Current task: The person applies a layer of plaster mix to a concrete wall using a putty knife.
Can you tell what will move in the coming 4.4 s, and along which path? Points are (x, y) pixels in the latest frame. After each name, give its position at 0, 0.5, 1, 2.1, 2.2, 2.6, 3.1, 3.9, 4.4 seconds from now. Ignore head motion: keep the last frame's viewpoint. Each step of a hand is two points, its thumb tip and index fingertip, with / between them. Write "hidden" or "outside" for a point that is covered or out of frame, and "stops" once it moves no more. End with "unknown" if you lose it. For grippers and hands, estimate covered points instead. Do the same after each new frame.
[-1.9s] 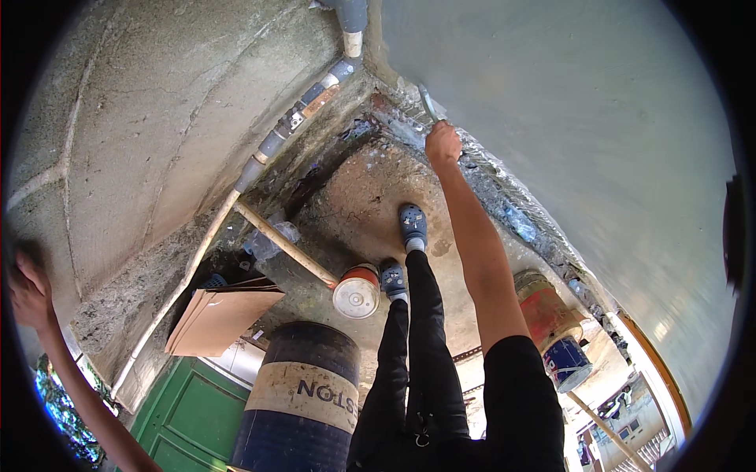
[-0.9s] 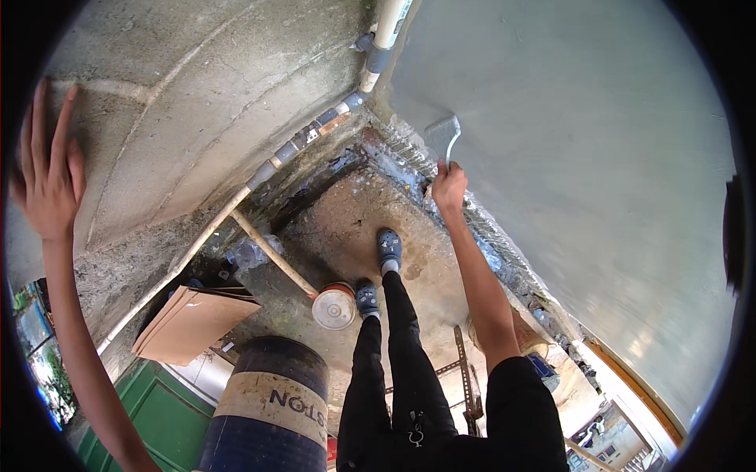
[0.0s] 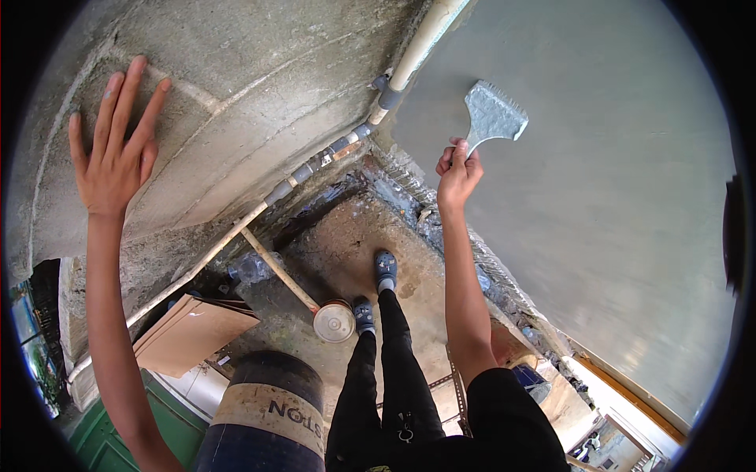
wide paint-covered brush: (490, 120) (434, 166) (483, 90) (416, 132) (436, 118) (414, 137) (406, 148) (409, 127) (460, 88)
left hand: (134, 127)/(162, 83) (126, 129)/(139, 89) (128, 126)/(143, 87) (132, 130)/(133, 85) (126, 127)/(126, 83) (95, 142)/(89, 114) (104, 139)/(98, 109) (90, 143)/(89, 113) (126, 128)/(135, 87)
right hand: (460, 144)/(457, 146) (422, 170)/(416, 177) (450, 115)/(437, 131) (399, 141)/(394, 150) (413, 134)/(406, 148) (403, 148)/(401, 156) (403, 167)/(407, 171) (404, 150)/(409, 156) (448, 119)/(455, 138)

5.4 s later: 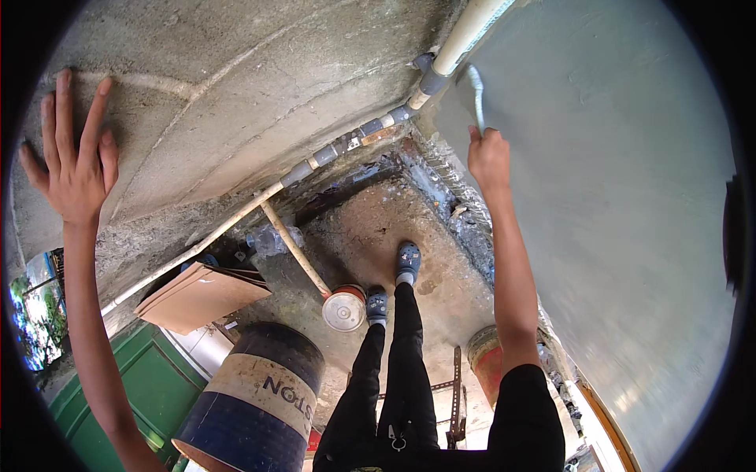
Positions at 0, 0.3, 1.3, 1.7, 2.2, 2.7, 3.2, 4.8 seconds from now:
wide paint-covered brush: (477, 97) (444, 122) (528, 128) (699, 144) (517, 124) hidden (552, 159) (668, 103)
left hand: (91, 128)/(96, 84) (86, 124)/(85, 83) (105, 133)/(115, 78) unknown
right hand: (473, 130)/(481, 144) (445, 143)/(449, 149) (527, 177)/(510, 191) (660, 205)/(627, 199) (489, 135)/(480, 150) unknown

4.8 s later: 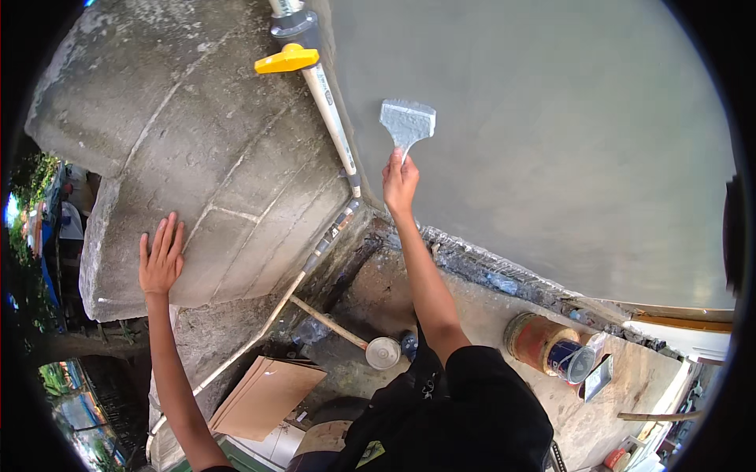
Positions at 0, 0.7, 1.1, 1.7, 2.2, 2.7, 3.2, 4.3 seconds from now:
wide paint-covered brush: (406, 127) (413, 223) (435, 201) (433, 228) (454, 218) (462, 230) (483, 230) (530, 342)
left hand: (175, 248)/(181, 221) (162, 255)/(160, 230) stops
right hand: (397, 151)/(389, 165) (411, 228)/(408, 238) (428, 215)/(418, 227) (428, 235)/(424, 243) (447, 231)/(439, 245) (457, 240)/(449, 250) (480, 241)/(471, 254) (521, 346)/(512, 353)

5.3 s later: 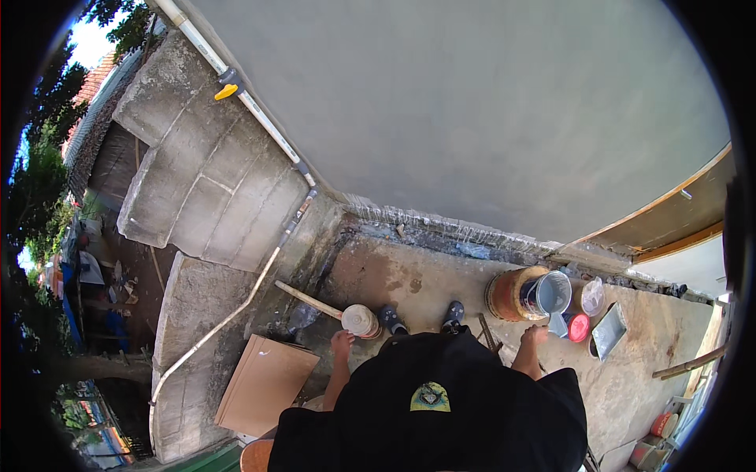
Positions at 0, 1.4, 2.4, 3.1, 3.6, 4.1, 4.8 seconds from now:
wide paint-covered brush: (556, 324) (546, 292) (565, 305) (550, 307) (552, 285) (501, 229) (514, 164)
left hand: (344, 331)/(347, 331) (331, 362)/(332, 363) (354, 324)/(358, 327) (343, 329)/(345, 331) (346, 341)/(350, 341) (338, 341)/(342, 342) (312, 334)/(317, 337)
right hand: (546, 323)/(539, 325) (547, 298)/(546, 300) (559, 315)/(559, 323) (544, 312)/(543, 319) (546, 291)/(538, 295) (499, 246)/(490, 257) (507, 180)/(500, 192)

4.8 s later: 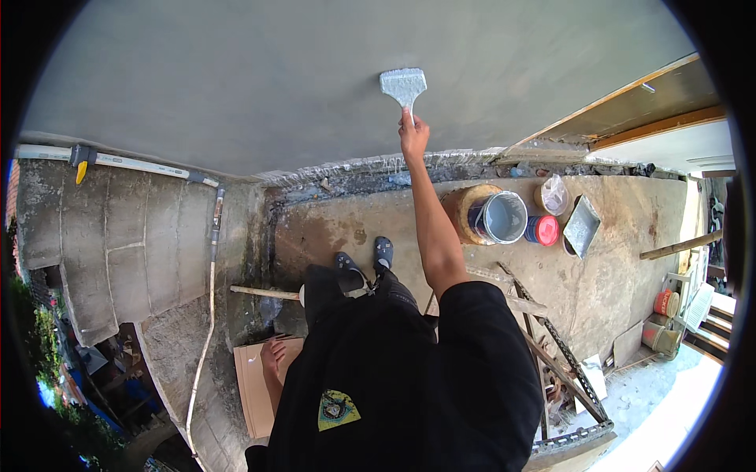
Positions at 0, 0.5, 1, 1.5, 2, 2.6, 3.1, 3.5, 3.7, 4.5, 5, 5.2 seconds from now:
wide paint-covered brush: (404, 88) (386, 170) (342, 137) (354, 155) (318, 123) (360, 141) (361, 131) (379, 142) (367, 130) (396, 141) (394, 132) (406, 154)
left hand: (269, 343)/(275, 341) (294, 347)/(296, 342) (245, 309)/(250, 311) (224, 307)/(227, 312) (228, 301)/(233, 306) (228, 302)/(232, 307) (231, 304)/(234, 309) (239, 310)/(242, 315) (243, 303)/(245, 309) (250, 306)/(251, 314) (252, 299)/(253, 308) (253, 309)/(257, 315)
right hand: (400, 111)/(396, 128) (389, 184)/(389, 199) (347, 153)/(349, 166) (353, 164)/(355, 174) (328, 143)/(331, 151) (358, 153)/(359, 164) (365, 147)/(367, 155) (376, 150)/(377, 161) (367, 149)/(367, 159) (394, 152)/(392, 163) (397, 146)/(397, 153) (405, 160)/(405, 169)

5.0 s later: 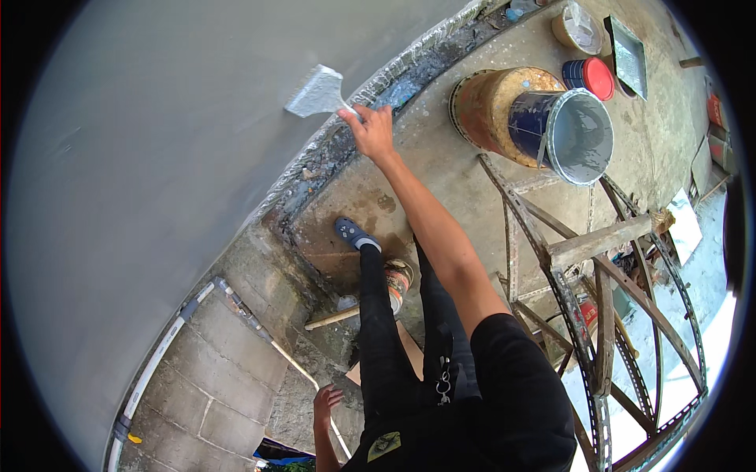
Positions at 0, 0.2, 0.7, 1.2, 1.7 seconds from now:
wide paint-covered brush: (320, 94) (367, 97) (290, 128) (229, 192) (286, 171)
left hand: (326, 389)/(333, 386) (334, 393)/(341, 390) (342, 392)/(351, 391) (327, 397)/(334, 394) (305, 393)/(311, 390)
right hand: (341, 113)/(353, 116) (373, 108)/(384, 116) (304, 162)/(325, 174) (249, 208)/(267, 205) (300, 187)/(314, 186)

